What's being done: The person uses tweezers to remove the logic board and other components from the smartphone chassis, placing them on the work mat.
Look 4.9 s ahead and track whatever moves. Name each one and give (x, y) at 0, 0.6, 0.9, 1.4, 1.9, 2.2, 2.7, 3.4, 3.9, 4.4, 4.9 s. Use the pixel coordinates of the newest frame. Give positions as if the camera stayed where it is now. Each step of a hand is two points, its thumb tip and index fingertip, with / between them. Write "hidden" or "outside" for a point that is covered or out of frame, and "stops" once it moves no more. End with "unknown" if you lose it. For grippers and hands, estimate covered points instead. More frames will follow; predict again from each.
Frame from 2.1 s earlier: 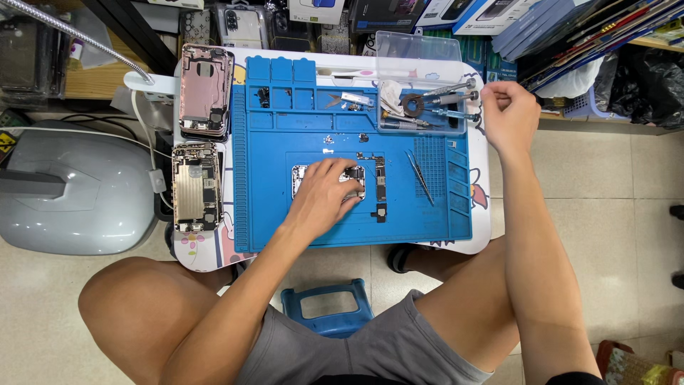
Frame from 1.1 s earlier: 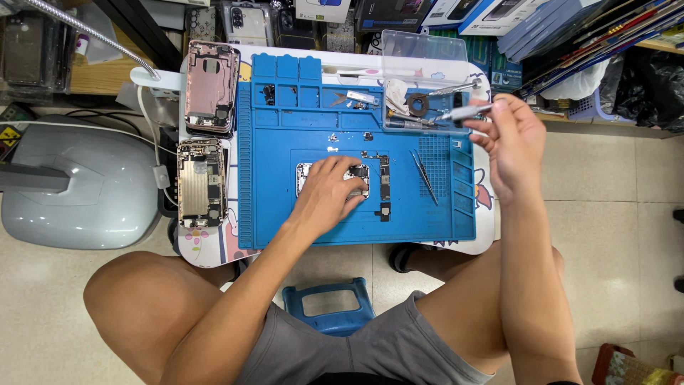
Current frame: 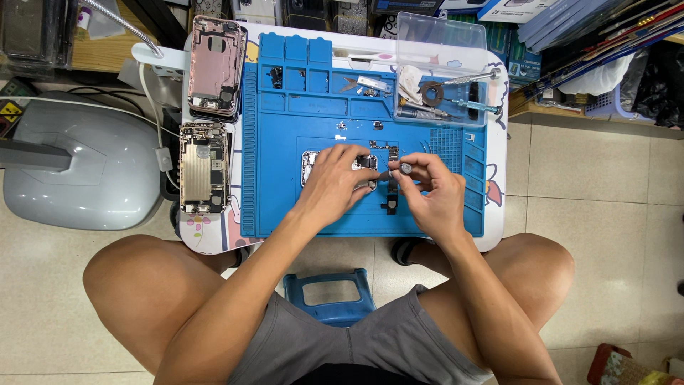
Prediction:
grey precision screwdriver: (393, 172) (384, 178) (379, 176) (381, 179) (383, 181) (383, 180) (384, 180) (392, 180) (476, 115) (477, 92) (473, 94)
right hand: (398, 170)/(403, 162) (385, 172)/(392, 176) (377, 170)/(378, 163) (387, 173)/(382, 165) (389, 177)/(385, 170) (391, 174)/(386, 168) (393, 170)/(389, 166) (387, 184)/(391, 168) (463, 118)/(476, 102) (473, 97)/(471, 87) (495, 86)/(482, 81)

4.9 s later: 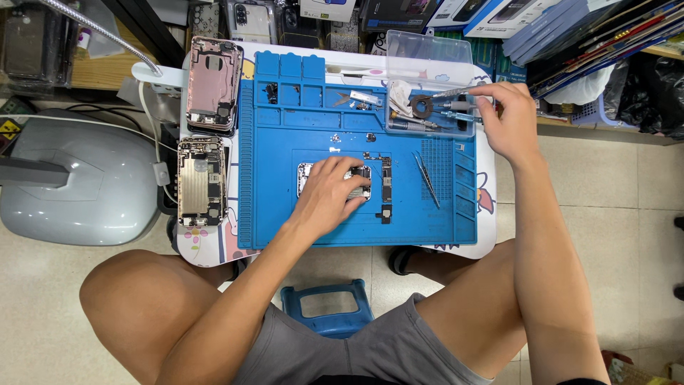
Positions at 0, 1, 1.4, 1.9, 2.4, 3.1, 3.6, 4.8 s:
curved metal tweezers: (426, 180) (429, 201) (419, 189) (396, 192) stops
right hand: (481, 97)/(469, 93) (430, 188)/(421, 184) (401, 190)/(403, 187) (385, 188)/(382, 187) stops

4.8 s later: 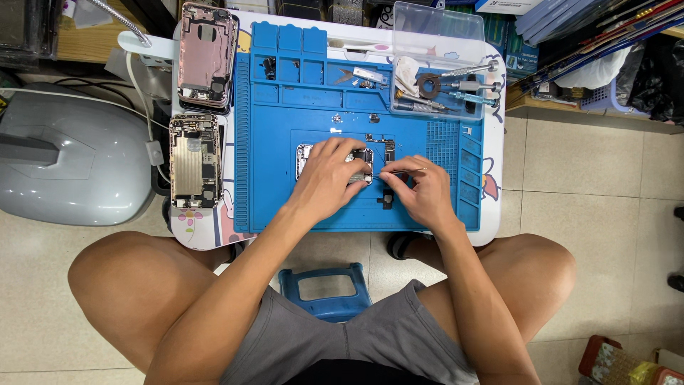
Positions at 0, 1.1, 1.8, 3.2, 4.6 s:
curved metal tweezers: (400, 172) (405, 173) (402, 166) (416, 170) (380, 176)
right hand: (385, 171)/(383, 171) (388, 173)/(383, 173) (386, 166)/(386, 168) (395, 169)/(396, 150) (387, 175)/(385, 176)

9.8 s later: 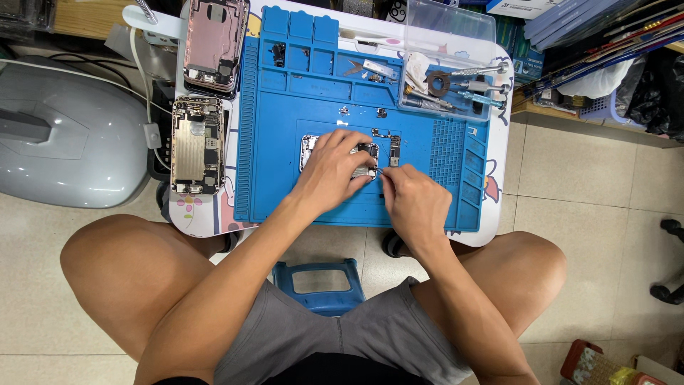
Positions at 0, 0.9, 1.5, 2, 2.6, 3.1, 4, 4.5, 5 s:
curved metal tweezers: (381, 171) (415, 171) (418, 170) (403, 174) (401, 171) (405, 174) (408, 173) stops
right hand: (386, 173)/(386, 174) (423, 169)/(405, 160) (398, 169)/(395, 166) (387, 172)/(387, 169) (389, 171)/(386, 169) (391, 171)/(385, 170) stops

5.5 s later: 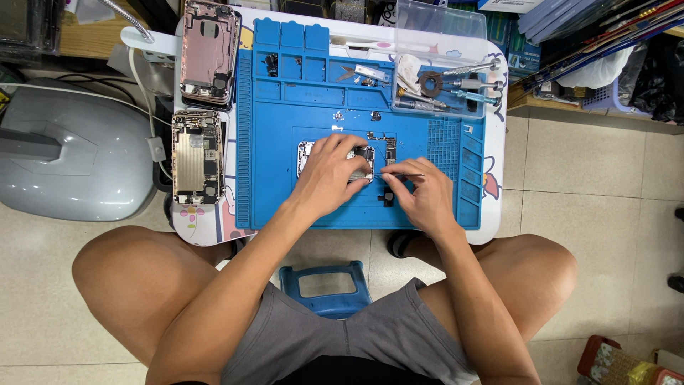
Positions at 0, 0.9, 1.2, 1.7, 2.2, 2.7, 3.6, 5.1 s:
grey precision screwdriver: (470, 83) (470, 83) (470, 83) (470, 83) (470, 83) (468, 84) (506, 77) (388, 168)
curved metal tweezers: (401, 174) (405, 174) (404, 174) (438, 164) (428, 143) (431, 154) stops
right hand: (386, 173)/(381, 173) (387, 173)/(381, 174) (388, 172)/(381, 173) (424, 151)/(421, 140) (427, 162)/(417, 144) (502, 79)/(508, 79) (528, 89)/(520, 79) (388, 166)/(391, 162)

